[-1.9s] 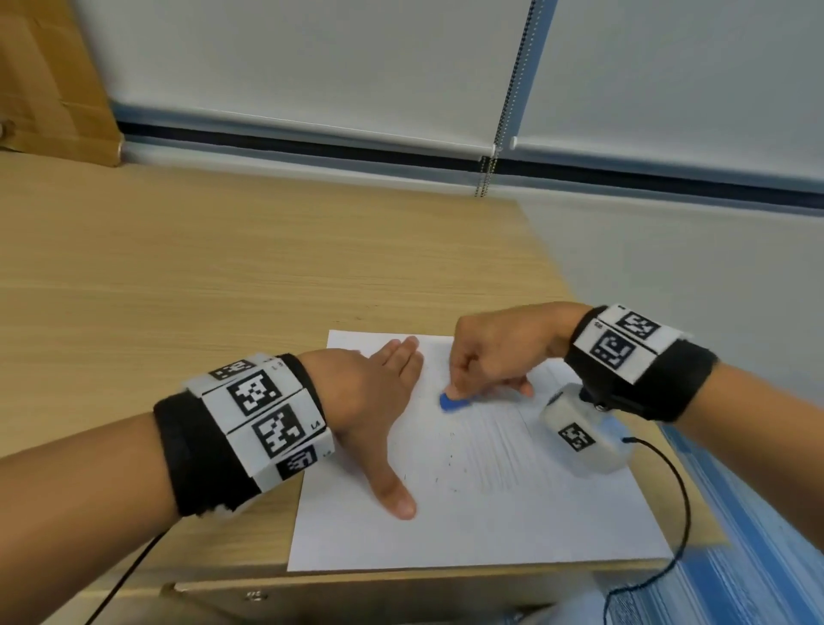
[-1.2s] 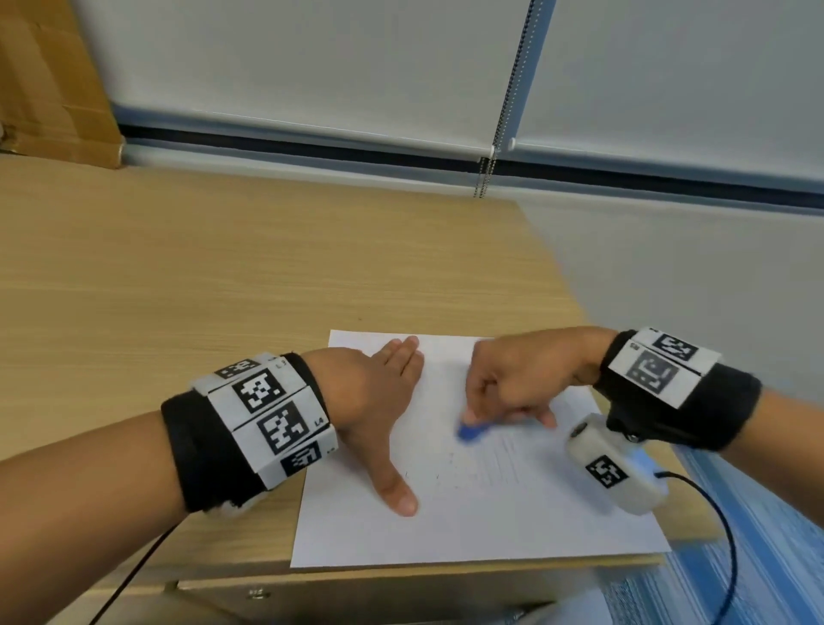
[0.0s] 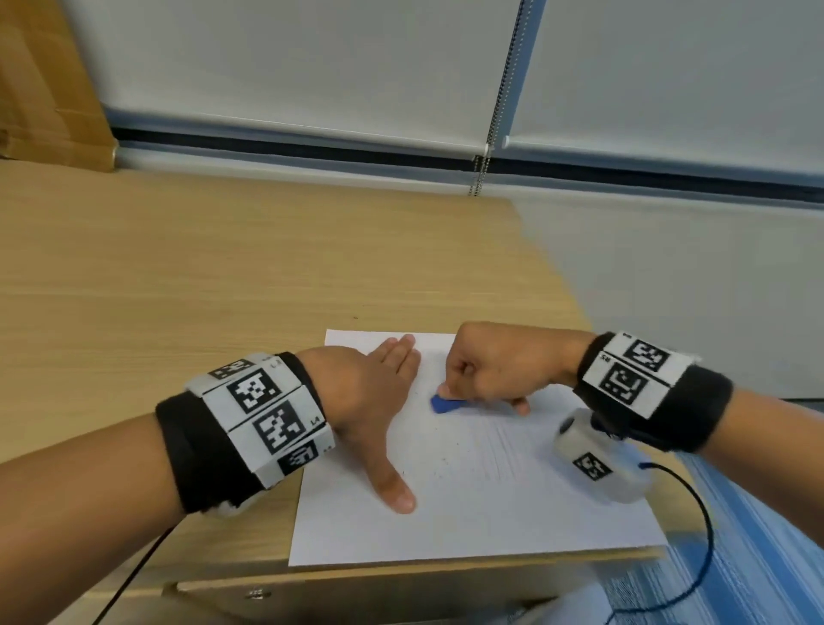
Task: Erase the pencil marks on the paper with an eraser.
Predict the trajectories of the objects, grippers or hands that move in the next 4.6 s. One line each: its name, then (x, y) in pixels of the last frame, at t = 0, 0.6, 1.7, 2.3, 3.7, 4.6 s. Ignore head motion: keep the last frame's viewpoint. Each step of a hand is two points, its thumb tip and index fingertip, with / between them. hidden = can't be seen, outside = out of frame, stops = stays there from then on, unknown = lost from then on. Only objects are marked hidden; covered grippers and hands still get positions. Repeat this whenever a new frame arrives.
small blue eraser: (447, 403) (495, 415) (557, 487) (558, 486) (553, 424) (435, 357)
left hand: (400, 510)/(415, 346) (403, 505)/(414, 343) (426, 605)/(502, 496) (446, 451)/(456, 366) (429, 441)/(423, 337) (422, 440)/(421, 326)
right hand: (436, 393)/(475, 404) (500, 410)/(514, 429) (552, 502)/(534, 464) (551, 494)/(537, 462) (533, 436)/(540, 437) (429, 354)/(452, 356)

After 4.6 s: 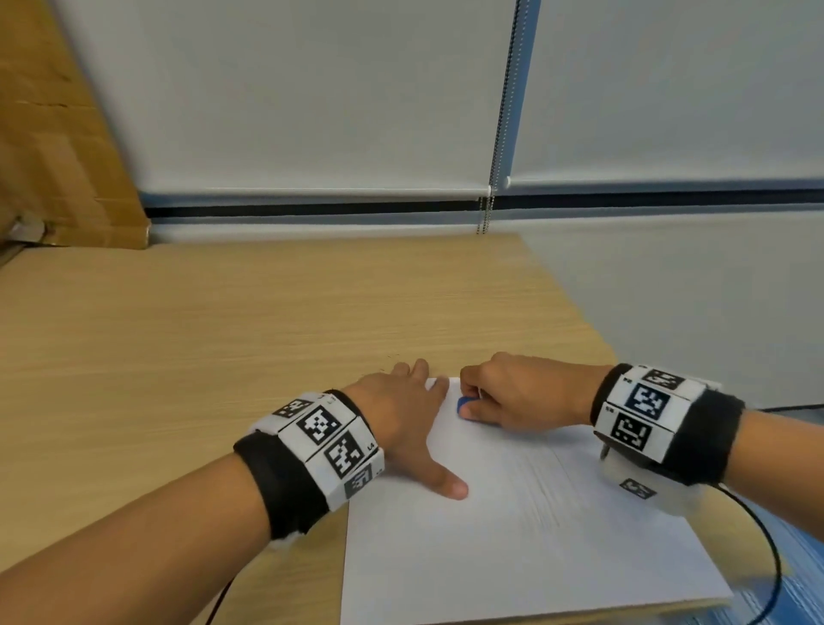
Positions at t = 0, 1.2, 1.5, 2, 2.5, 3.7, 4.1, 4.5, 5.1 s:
small blue eraser: (465, 405) (480, 396) (482, 394) (486, 417) (476, 443) (500, 424) (495, 463) (499, 453) (504, 452)
left hand: (462, 493)/(448, 373) (461, 496)/(445, 371) (460, 495)/(444, 371) (460, 494)/(443, 371) (458, 494)/(442, 373) (458, 493)/(442, 370) (457, 493)/(440, 370) (456, 492)/(437, 370) (460, 499)/(485, 401)
right hand: (459, 402)/(482, 402) (472, 396)/(504, 406) (475, 395)/(504, 404) (479, 415)/(508, 424) (470, 438)/(499, 445) (491, 424)/(523, 433) (489, 458)/(522, 462) (492, 451)/(522, 457) (495, 449)/(525, 457)

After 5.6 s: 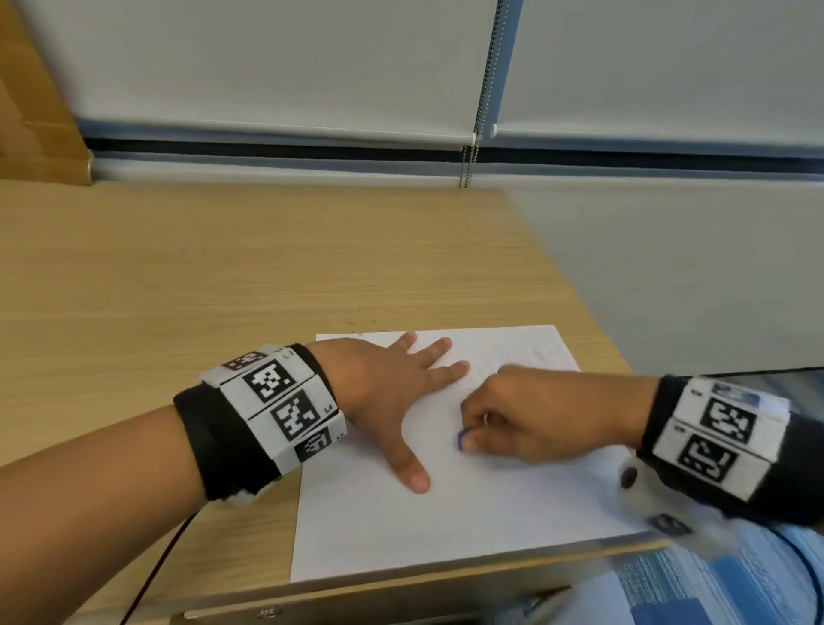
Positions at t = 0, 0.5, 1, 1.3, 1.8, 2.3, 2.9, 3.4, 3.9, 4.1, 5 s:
small blue eraser: (462, 439) (468, 466) (476, 457) (462, 473) (476, 459) (480, 433) (481, 488) (463, 384) (450, 342) (463, 382) (463, 365)
left hand: (413, 490)/(465, 363) (412, 491)/(464, 361) (411, 491)/(463, 362) (411, 492)/(463, 363) (412, 491)/(463, 362) (414, 493)/(465, 362) (416, 490)/(431, 338) (413, 493)/(432, 340) (414, 493)/(432, 339) (413, 495)/(432, 340) (408, 495)/(441, 341)
right hand: (455, 433)/(491, 438) (459, 453)/(489, 461) (468, 450)/(499, 455) (453, 463)/(486, 468) (463, 453)/(501, 453) (470, 436)/(512, 435) (469, 480)/(509, 472) (453, 384)/(496, 381) (445, 344)/(474, 348) (456, 380)/(479, 376) (454, 365)/(483, 370)

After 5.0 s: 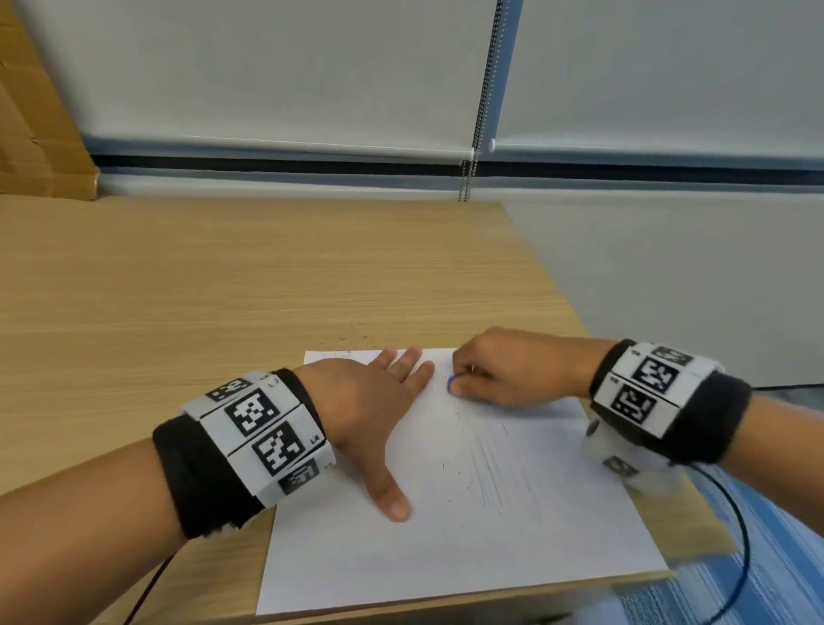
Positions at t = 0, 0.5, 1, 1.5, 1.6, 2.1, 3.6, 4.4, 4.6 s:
small blue eraser: (453, 384) (439, 391) (433, 394) (461, 380) (450, 415) (459, 395) (466, 429) (469, 446) (478, 413)
left hand: (392, 519)/(432, 359) (394, 517)/(427, 357) (394, 518)/(425, 356) (393, 519)/(444, 365) stops
right hand: (443, 384)/(474, 389) (433, 385)/(464, 394) (431, 385)/(462, 394) (453, 379)/(485, 391) (443, 412)/(480, 419) (453, 395)/(486, 407) (457, 428)/(492, 435) (459, 441)/(496, 446) (468, 412)/(499, 421)

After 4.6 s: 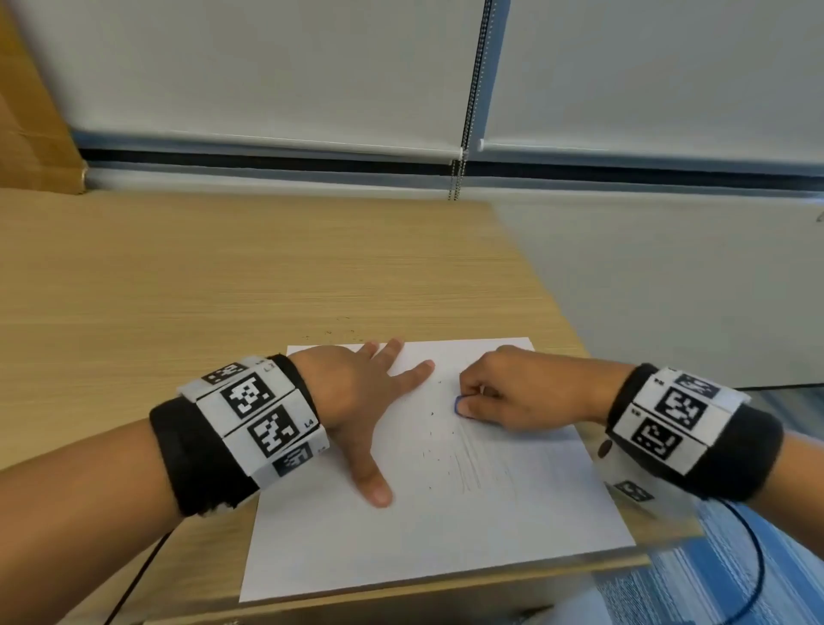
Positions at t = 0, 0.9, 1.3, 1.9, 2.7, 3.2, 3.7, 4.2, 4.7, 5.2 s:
small blue eraser: (460, 405) (456, 436) (462, 433) (452, 470) (460, 489) (472, 493) (479, 460) (455, 393) (445, 365) (481, 446)
left hand: (373, 503)/(431, 358) (370, 504)/(430, 360) (370, 505)/(439, 368) (403, 515)/(462, 387) (402, 515)/(462, 386) (401, 514)/(461, 386) (399, 515)/(462, 387) (403, 517)/(437, 368) stops
right hand: (450, 403)/(480, 412) (447, 432)/(482, 440) (452, 429)/(487, 437) (441, 463)/(478, 470) (449, 485)/(488, 487) (460, 482)/(498, 484) (467, 459)/(514, 458) (445, 395)/(489, 396) (438, 365)/(470, 371) (472, 442)/(504, 439)

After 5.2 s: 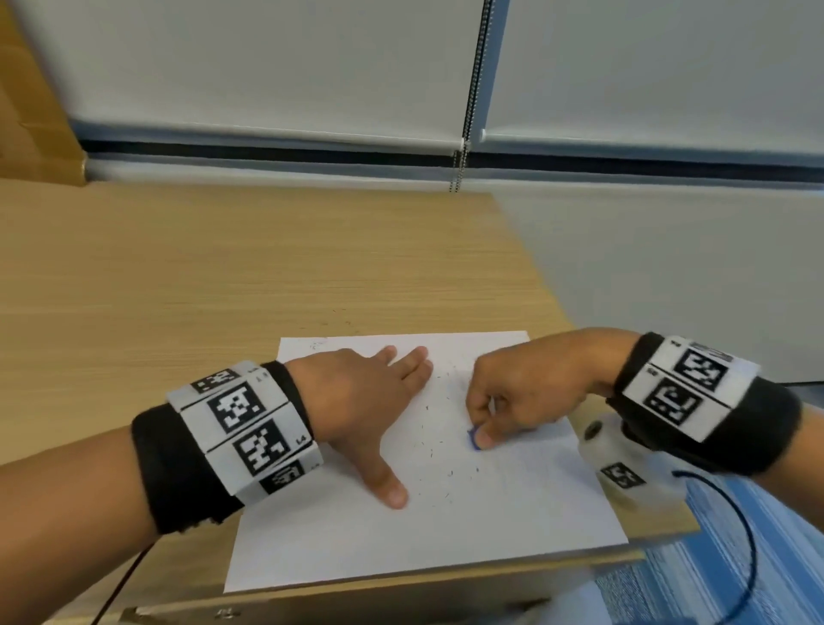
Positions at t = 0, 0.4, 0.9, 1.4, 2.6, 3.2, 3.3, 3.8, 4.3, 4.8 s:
small blue eraser: (475, 438) (454, 400) (457, 462) (472, 447) (476, 413) (458, 405) (455, 397) (470, 478) (553, 447) (542, 470)
left hand: (392, 506)/(430, 359) (393, 505)/(431, 358) (388, 508)/(433, 363) (386, 507)/(439, 368) (386, 505)/(438, 368) (386, 506)/(435, 366) (387, 504)/(432, 364) (383, 506)/(445, 371) (390, 503)/(430, 361) (422, 508)/(464, 382)
right hand: (466, 434)/(498, 431) (443, 398)/(483, 395) (447, 457)/(486, 454) (460, 453)/(501, 453) (465, 418)/(503, 422) (447, 408)/(485, 411) (443, 396)/(478, 398) (457, 475)/(490, 472) (540, 444)/(577, 475) (530, 474)/(521, 438)

